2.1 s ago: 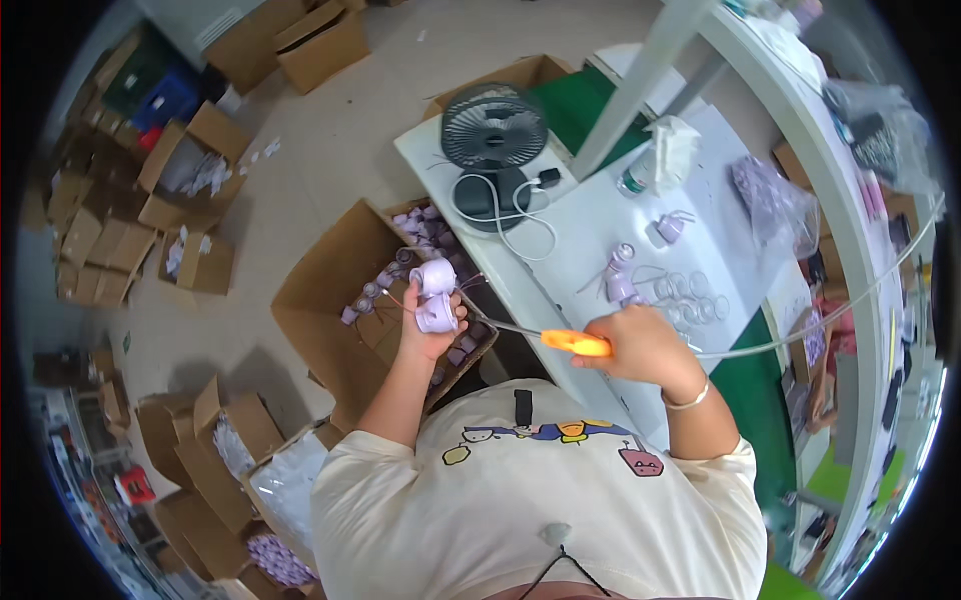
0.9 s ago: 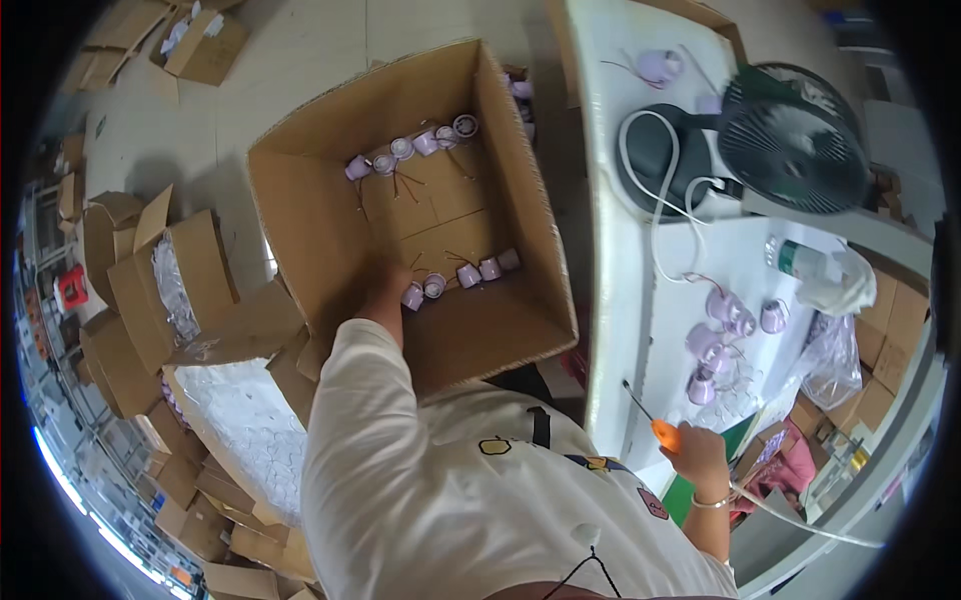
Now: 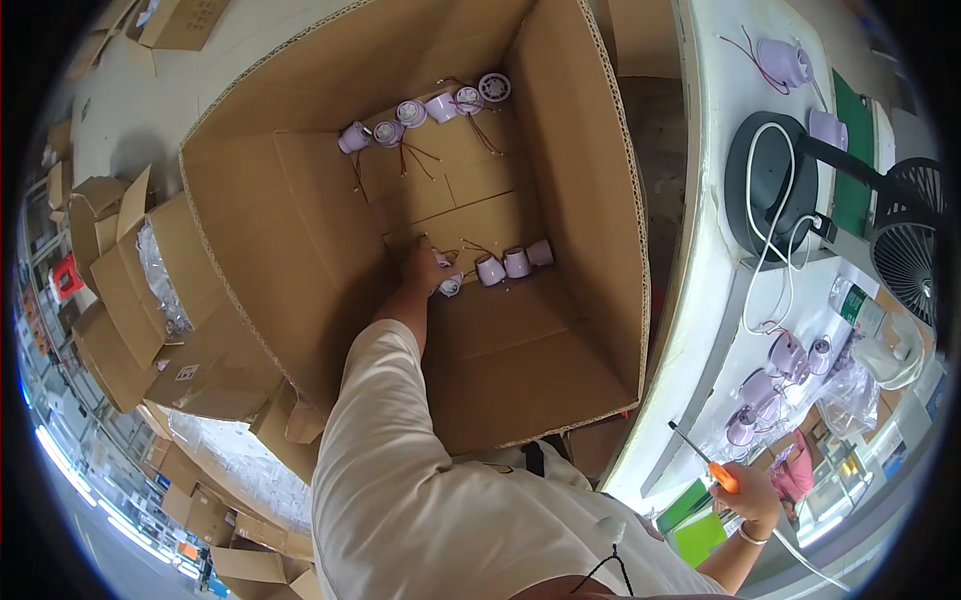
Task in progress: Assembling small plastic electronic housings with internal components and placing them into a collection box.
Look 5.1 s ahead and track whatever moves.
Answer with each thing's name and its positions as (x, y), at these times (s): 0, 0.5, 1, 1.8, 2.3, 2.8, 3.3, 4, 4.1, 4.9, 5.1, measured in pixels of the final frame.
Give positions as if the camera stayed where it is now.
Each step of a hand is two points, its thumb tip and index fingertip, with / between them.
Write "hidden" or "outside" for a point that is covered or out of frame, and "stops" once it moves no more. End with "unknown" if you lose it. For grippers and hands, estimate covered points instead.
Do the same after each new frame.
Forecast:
orange air blow gun: (724, 477) (723, 478) (726, 476) (712, 493) (715, 550) (712, 569) (665, 533) (695, 455) (701, 460) (718, 473) (718, 475)
bunch of purple wired housings: (446, 274) (442, 275) (457, 272) (566, 294) (563, 317) (615, 356) (724, 339) (756, 369) (756, 369) hidden hidden
left hand: (455, 269)/(435, 250) (455, 283)/(436, 255) (472, 282)/(451, 252) (562, 313)/(583, 252) (570, 322)/(543, 221) (624, 369)/(619, 285) (719, 366)/(741, 303) (471, 188)/(459, 176) (428, 170)/(411, 156) (428, 133)/(401, 125) (431, 128)/(402, 118)
right hand: (712, 494)/(721, 478) (711, 495)/(719, 478) (715, 492)/(722, 471) (691, 523)/(726, 482) (693, 577)/(723, 534) (695, 587)/(722, 558) (654, 547)/(674, 530) (686, 473)/(709, 461) (691, 477)/(713, 465) (707, 491)/(724, 480) (707, 492)/(723, 481)

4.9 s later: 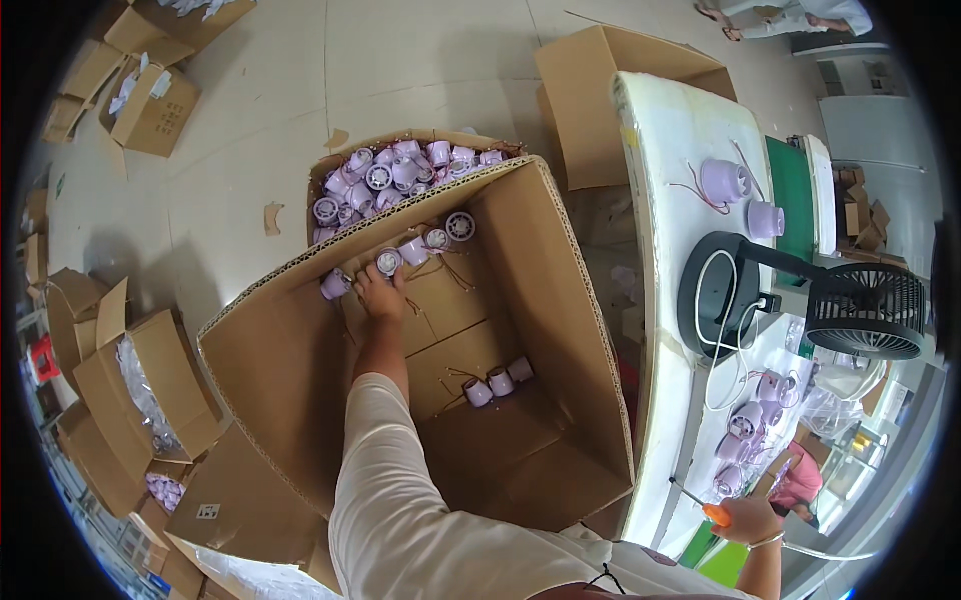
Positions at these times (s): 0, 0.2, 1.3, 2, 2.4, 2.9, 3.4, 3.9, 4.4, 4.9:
orange air blow gun: (716, 514) (716, 516) (700, 557) (695, 544) (692, 493) (693, 486) (694, 479) (695, 471) (694, 482) (692, 493)
bunch of purple wired housings: (383, 265) (386, 263) (566, 481) (723, 412) hidden hidden hidden hidden hidden hidden
left hand: (401, 268)/(375, 262) (403, 264)/(375, 255) (570, 460)/(566, 440) (709, 423)/(720, 388) unknown
right hand: (710, 531)/(723, 518) (710, 532)/(723, 519) (687, 579)/(701, 549) (684, 560)/(701, 542) (682, 511)/(700, 494) (675, 473)/(690, 454) (690, 479)/(702, 467) (689, 489)/(706, 475) (679, 491)/(694, 479) (670, 496)/(684, 481)

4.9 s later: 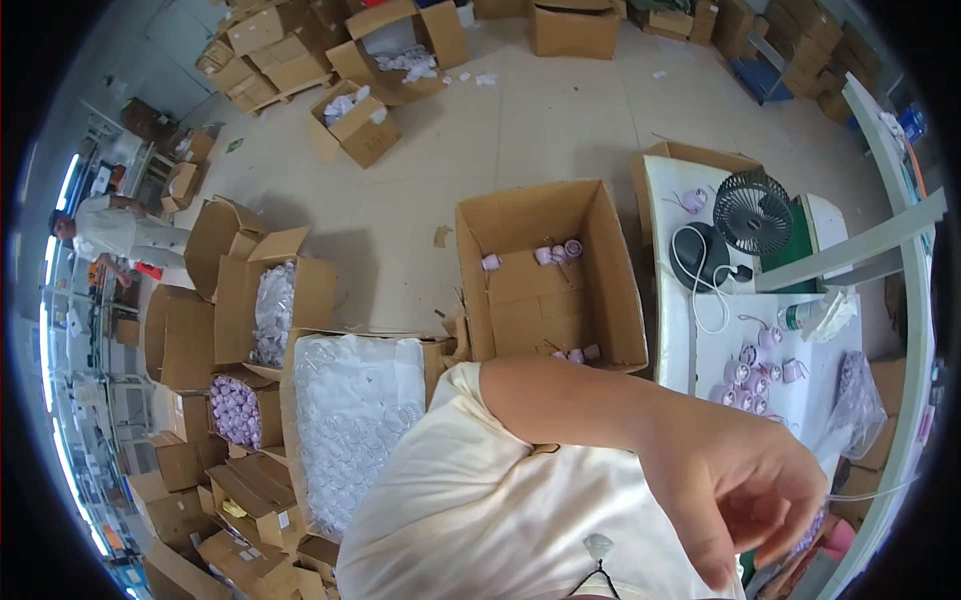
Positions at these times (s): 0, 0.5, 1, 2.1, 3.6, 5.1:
orange air blow gun: (710, 461) (708, 471) (715, 493) (715, 489) (709, 458) (705, 483)
bunch of purple wired housings: hidden hidden (496, 273) (543, 269) (670, 339) hidden
left hand: (697, 593)/(746, 551) (582, 273)/(581, 279) (513, 273)/(484, 273) (547, 276)/(538, 259) (685, 320)/(677, 326) (563, 381)/(573, 359)
right hand: (690, 461)/(705, 455) (702, 487)/(716, 483) (706, 505)/(723, 499) (707, 502)/(722, 494) (702, 471)/(718, 462) (705, 491)/(713, 483)

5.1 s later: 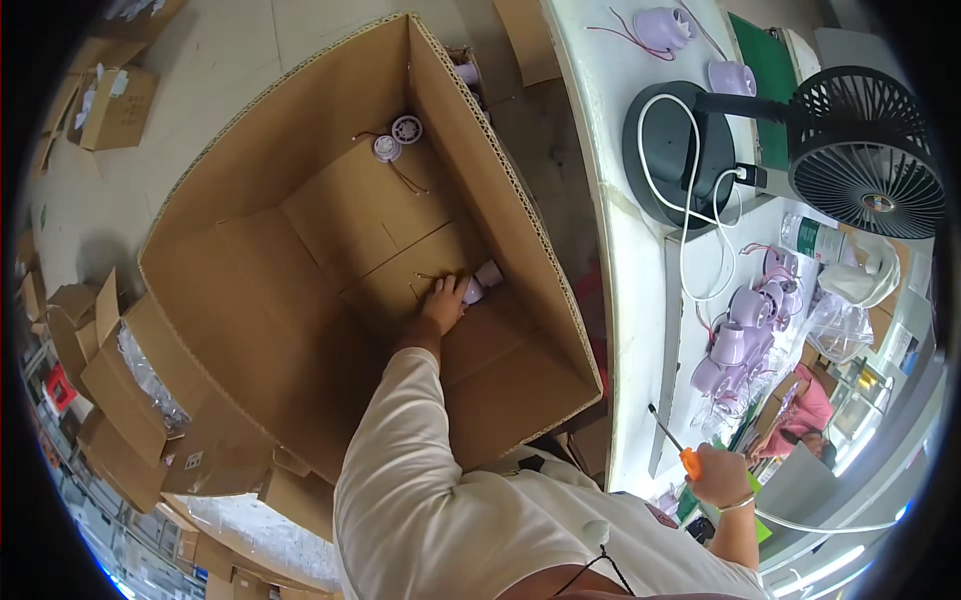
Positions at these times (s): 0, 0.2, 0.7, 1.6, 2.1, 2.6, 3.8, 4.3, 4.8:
orange air blow gun: (691, 463) (691, 465) (682, 465) (677, 480) (702, 502) (707, 496) (665, 444) (675, 478) (681, 468)
bunch of purple wired housings: (464, 291) (455, 277) (459, 280) (427, 349) (637, 438) (678, 415) hidden hidden hidden
left hand: (463, 307)/(465, 275) (456, 295)/(455, 261) (455, 299)/(460, 264) (383, 300)/(404, 279) (593, 393)/(628, 351) (662, 358)/(654, 354) (357, 282)/(363, 288) (513, 264)/(506, 259) (392, 188)/(382, 179)
right hand: (692, 476)/(701, 465) (692, 478)/(701, 466) (689, 479)/(693, 466) (689, 479)/(693, 469) (689, 519)/(705, 496) (695, 510)/(708, 496) (676, 447)/(683, 442) (670, 488)/(685, 481) (675, 488)/(692, 476)

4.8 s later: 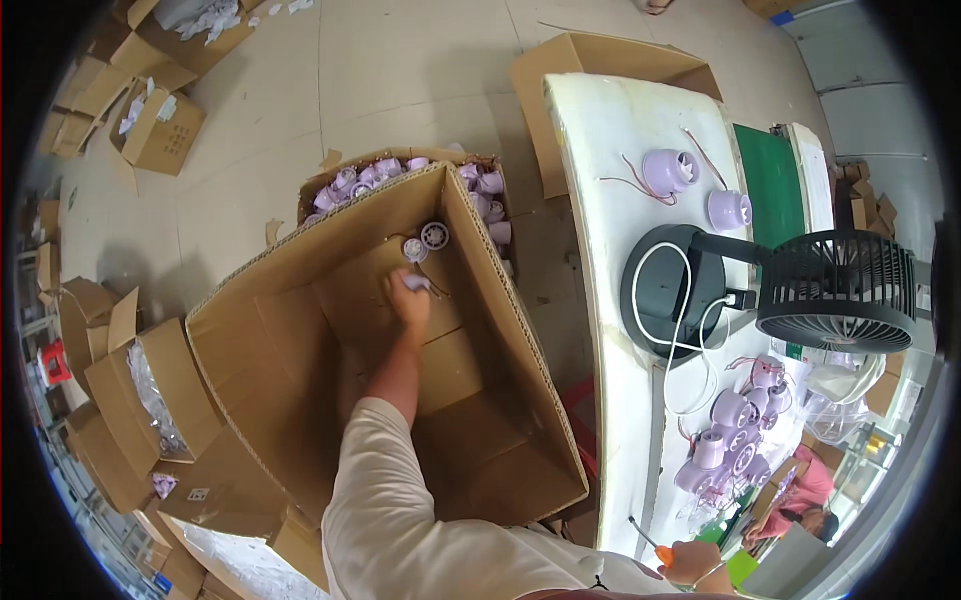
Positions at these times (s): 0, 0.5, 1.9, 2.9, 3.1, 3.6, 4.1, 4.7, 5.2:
orange air blow gun: (664, 555) (663, 557) (667, 557) (661, 541) (676, 548) outside outside (681, 597) (701, 598)
bunch of purple wired housings: (425, 243) (433, 234) (455, 283) (417, 350) (417, 425) (575, 593) (577, 582) (545, 548) (612, 567)
left hand: (416, 283)/(408, 273) (438, 251)/(417, 229) (462, 294)/(442, 272) (426, 365)/(421, 328) (422, 418)/(414, 380) (495, 532)/(540, 519) (514, 535)/(554, 519) (483, 510)/(565, 465) (567, 551)/(639, 502)
right hand: (656, 572)/(674, 562) (657, 574)/(672, 564) (665, 574)/(677, 559) (654, 560)/(675, 535) (667, 571)/(685, 542) outside/(714, 595) outside/(728, 591) outside/(697, 581) outside/(715, 584)

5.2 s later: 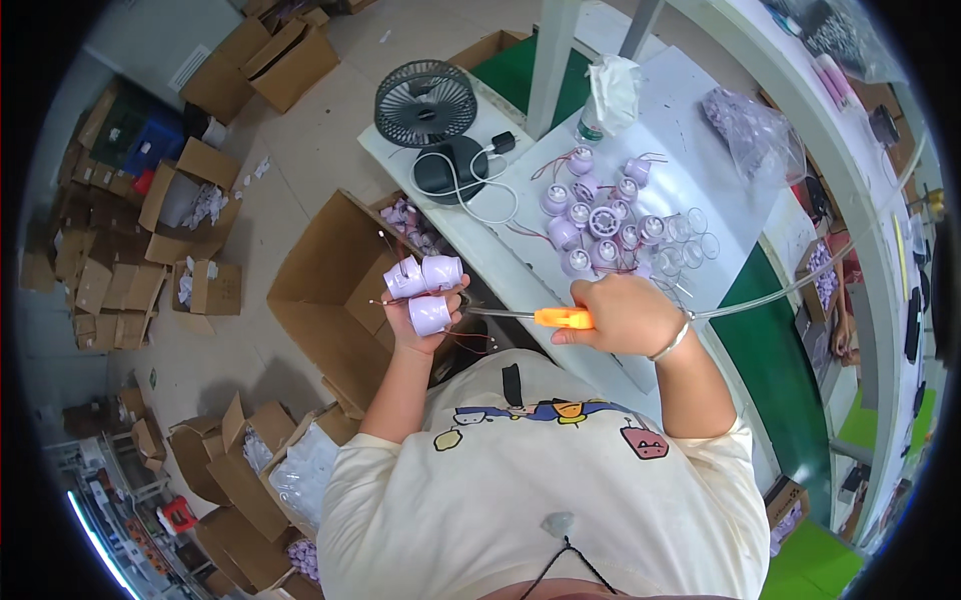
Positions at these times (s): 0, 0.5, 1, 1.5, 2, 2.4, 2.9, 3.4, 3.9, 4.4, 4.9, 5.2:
orange air blow gun: (565, 318) (596, 327) (645, 362) (639, 344) (616, 341) (604, 331) (580, 328) (558, 311) (548, 284) (559, 273) (525, 237) (518, 235)
large open cardboard box: (353, 297) (353, 297) (353, 297) (371, 299) (377, 290) (318, 243) (254, 135) (254, 135) (254, 135) (254, 135) hidden hidden
bunch of purple wired housings: (423, 289) (488, 289) (609, 201) (596, 198) (596, 198) (596, 198) (596, 198) hidden hidden hidden hidden hidden
left hand: (387, 281)/(448, 261) (502, 309)/(485, 279) (609, 232)/(619, 195) (474, 330)/(479, 349) (418, 359)/(424, 352) (300, 316)/(326, 307) (302, 230)/(328, 234) (437, 326)/(443, 330) (524, 302)/(523, 286) (524, 297)/(525, 283) (503, 279)/(494, 263) (500, 289)/(493, 266)
right hand: (557, 335)/(593, 309) (596, 349)/(622, 320) (649, 382)/(667, 350) (643, 362)/(657, 328) (620, 363)/(633, 325) (600, 352)/(625, 320) (575, 352)/(602, 319) (567, 330)/(578, 291) (524, 366)/(524, 349) outside/(652, 579) (585, 447)/(585, 452) (578, 425)/(579, 428)

